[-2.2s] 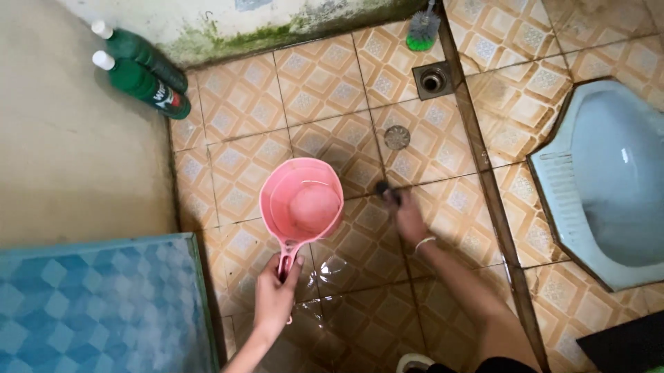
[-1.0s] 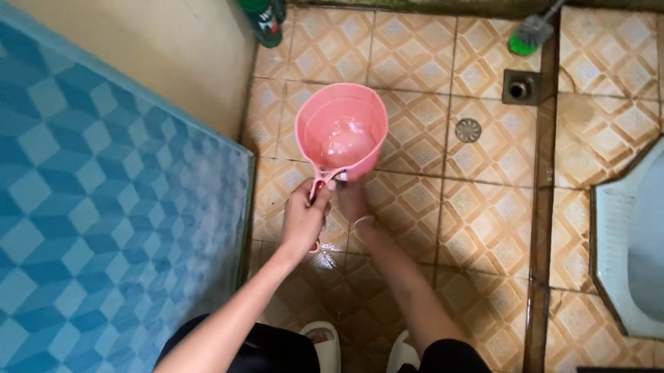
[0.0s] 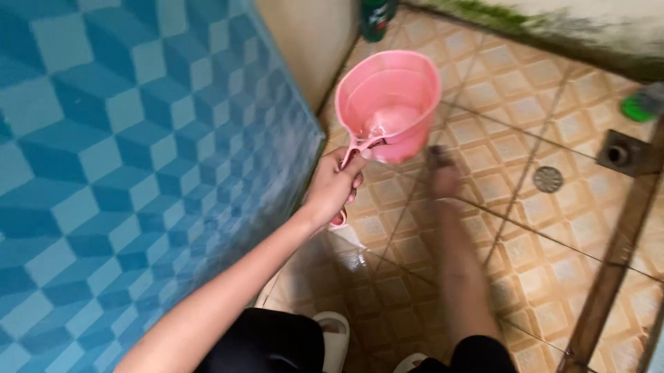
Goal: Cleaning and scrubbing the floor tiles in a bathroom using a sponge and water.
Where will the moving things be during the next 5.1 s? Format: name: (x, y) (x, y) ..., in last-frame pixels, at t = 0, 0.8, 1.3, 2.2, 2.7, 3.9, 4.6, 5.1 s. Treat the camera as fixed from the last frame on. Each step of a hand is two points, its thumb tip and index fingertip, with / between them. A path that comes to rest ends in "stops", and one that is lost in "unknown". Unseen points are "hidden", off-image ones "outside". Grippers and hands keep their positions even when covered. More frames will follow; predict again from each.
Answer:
pink plastic water dipper: (388, 105) (330, 112) (321, 98) (344, 109) (387, 118) (416, 141) (375, 168) (386, 173)
small black scrubbing sponge: (438, 159) hidden hidden (339, 209) hidden (393, 221) (508, 227) (464, 223)
left hand: (365, 151)/(366, 164) (315, 173)/(315, 186) (307, 166)/(311, 170) (329, 168)/(330, 178) (368, 176)/(366, 182) (393, 186)/(389, 196) (336, 201)/(340, 188) (352, 203)/(350, 190)
right hand: (430, 167)/(426, 165) (315, 178)/(315, 175) (316, 181)/(318, 183) (337, 207)/(341, 203) (355, 216)/(355, 216) (394, 224)/(395, 223) (500, 240)/(513, 223) (454, 233)/(461, 228)

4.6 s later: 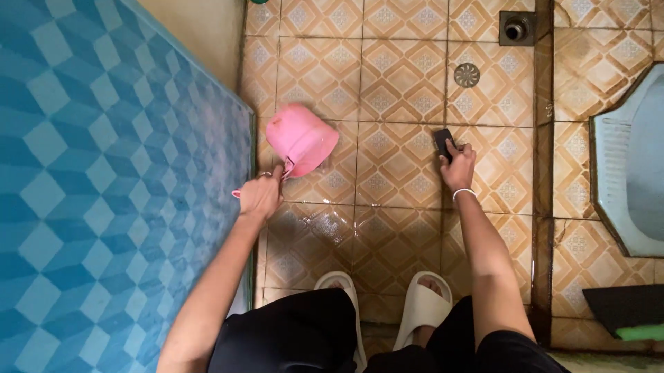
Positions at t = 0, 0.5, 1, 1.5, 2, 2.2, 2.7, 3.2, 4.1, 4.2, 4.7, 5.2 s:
pink plastic water dipper: (301, 141) (312, 142) (297, 119) (300, 121) (284, 89) (281, 89) (299, 86) (335, 86) (424, 125) (433, 130) (466, 145) (489, 159)
small black scrubbing sponge: (444, 144) (407, 157) (418, 164) (386, 162) (341, 148) (430, 124) (365, 114) (344, 161) (511, 217) (471, 198) (540, 242) (543, 239)
left hand: (279, 188)/(277, 174) (292, 184)/(285, 172) (295, 164)/(297, 168) (299, 165)/(301, 171) (285, 142)/(288, 148) (281, 140)/(285, 147) (300, 133)/(303, 143) (336, 131)/(337, 140) (405, 162)/(402, 169) (415, 166)/(410, 174) (441, 180)/(434, 187) (456, 188)/(447, 196)
right hand: (442, 158)/(447, 139) (403, 170)/(407, 162) (406, 178)/(410, 163) (389, 163)/(384, 161) (345, 159)/(349, 155) (410, 140)/(419, 125) (371, 119)/(372, 111) (354, 172)/(348, 155) (491, 217)/(513, 218) (452, 212)/(465, 204) (523, 247)/(549, 243) (523, 248)/(548, 238)

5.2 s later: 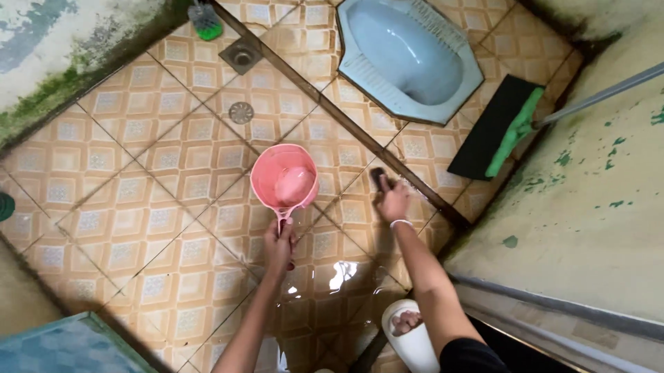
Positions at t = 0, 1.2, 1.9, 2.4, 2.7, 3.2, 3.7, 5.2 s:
pink plastic water dipper: (284, 178) (300, 176) (307, 170) (312, 167) (312, 165) (310, 166) (307, 170) (263, 191)
small black scrubbing sponge: (380, 179) (399, 187) (406, 190) (427, 209) (418, 198) (392, 194) (347, 217) (308, 201)
left hand: (286, 219)/(289, 229) (300, 217)/(302, 226) (308, 213)/(309, 221) (313, 209)/(312, 220) (313, 210)/(315, 218) (310, 212)/(311, 220) (308, 216)/(310, 223) (270, 234)/(272, 242)
right hand: (378, 196)/(381, 176) (395, 197)/(393, 179) (392, 211)/(409, 185) (407, 217)/(432, 206) (403, 210)/(419, 194) (393, 210)/(393, 188) (352, 236)/(351, 213) (309, 212)/(301, 194)

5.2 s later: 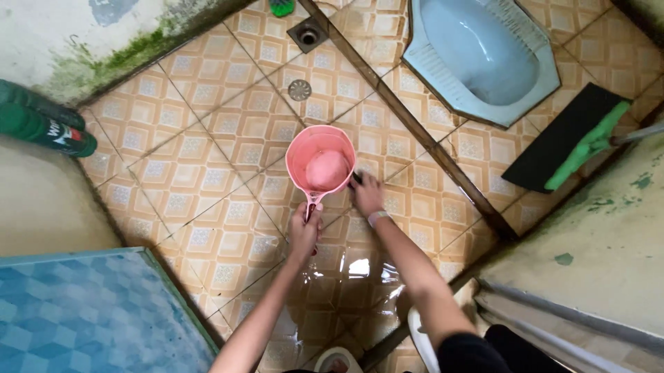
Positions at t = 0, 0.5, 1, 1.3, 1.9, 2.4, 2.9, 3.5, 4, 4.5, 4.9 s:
pink plastic water dipper: (321, 161) (308, 159) (299, 154) (302, 147) (382, 141) (407, 143) (408, 144) (419, 151) (437, 154) (438, 152) (422, 154)
small black scrubbing sponge: (356, 181) (352, 166) (361, 176) (329, 220) (389, 212) (428, 203) (445, 208) (453, 213) (461, 215) (455, 207) (441, 213)
left hand: (320, 203)/(320, 212) (309, 203)/(312, 209) (303, 199)/(304, 207) (305, 193)/(307, 199) (376, 182)/(374, 192) (393, 183)/(391, 189) (394, 183)/(392, 190) (404, 190)/(398, 198) (421, 191)/(416, 199) (420, 190)/(416, 198) (409, 194)/(404, 201)
right hand: (355, 193)/(351, 174) (352, 181)/(347, 160) (358, 197)/(362, 186) (338, 234)/(332, 217) (391, 233)/(397, 217) (418, 221)/(422, 200) (440, 228)/(445, 201) (446, 230)/(456, 211) (452, 228)/(466, 209) (441, 225)/(452, 205) (442, 226)/(447, 213)

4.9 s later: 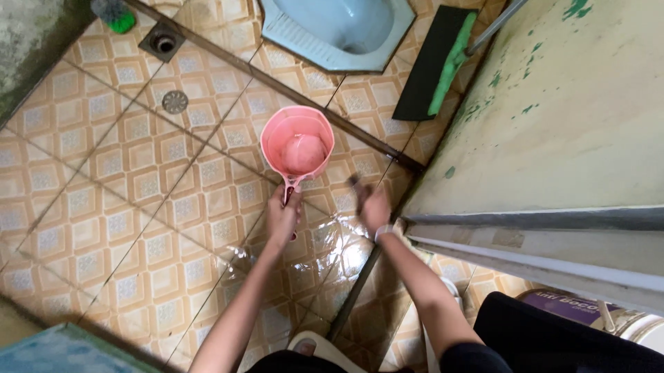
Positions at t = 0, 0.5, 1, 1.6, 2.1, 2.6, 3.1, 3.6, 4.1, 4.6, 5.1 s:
pink plastic water dipper: (297, 143) (303, 141) (312, 136) (289, 138) (274, 150) (274, 150) (274, 151) (275, 153) (273, 147) (245, 167) (190, 209)
small black scrubbing sponge: (358, 186) (339, 188) (337, 200) (335, 221) (334, 193) (375, 169) (387, 171) (387, 186) (360, 210) (323, 236) (274, 250)
left hand: (299, 186)/(300, 194) (303, 186)/(304, 194) (311, 182)/(311, 187) (292, 186)/(294, 187) (278, 193)/(279, 201) (278, 194)/(279, 205) (280, 195)/(282, 204) (279, 199)/(281, 205) (278, 196)/(280, 203) (253, 212)/(256, 218) (206, 251)/(212, 255)
right hand: (362, 199)/(363, 184) (348, 202)/(338, 184) (346, 219)/(337, 195) (345, 232)/(332, 216) (338, 196)/(337, 187) (371, 165)/(365, 170) (391, 175)/(393, 167) (390, 193)/(394, 174) (365, 221)/(368, 207) (336, 241)/(324, 232) (292, 247)/(276, 238)

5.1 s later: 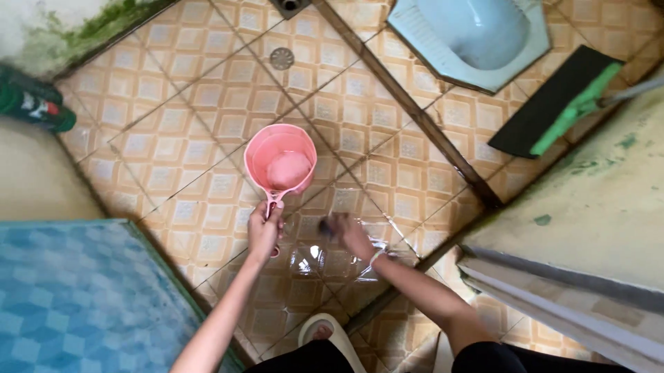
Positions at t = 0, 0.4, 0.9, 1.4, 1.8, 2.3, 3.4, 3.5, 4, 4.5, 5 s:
pink plastic water dipper: (280, 160) (256, 168) (261, 162) (304, 187) (351, 225) (340, 239) (311, 196) (311, 194) (311, 192) (308, 196) (314, 189)
small black scrubbing sponge: (328, 226) (342, 167) (330, 168) (368, 172) (417, 183) hidden (362, 269) (355, 284) (370, 259) (395, 240) (356, 269)
left hand: (281, 203)/(282, 209) (258, 211)/(261, 219) (265, 207)/(267, 212) (292, 231)/(289, 230) (313, 269)/(322, 247) (291, 284)/(295, 268) (281, 258)/(283, 252) (278, 259)/(282, 249) (292, 249)/(288, 237) (286, 253)/(283, 244) (295, 244)/(290, 237)
right hand: (345, 230)/(333, 216) (345, 174)/(348, 168) (334, 180)/(330, 164) (368, 181)/(372, 162) (412, 191)/(420, 172) (370, 234)/(365, 227) (372, 274)/(360, 268) (367, 283)/(352, 279) (381, 268)/(368, 262) (403, 246)/(400, 236) (370, 275)/(354, 264)

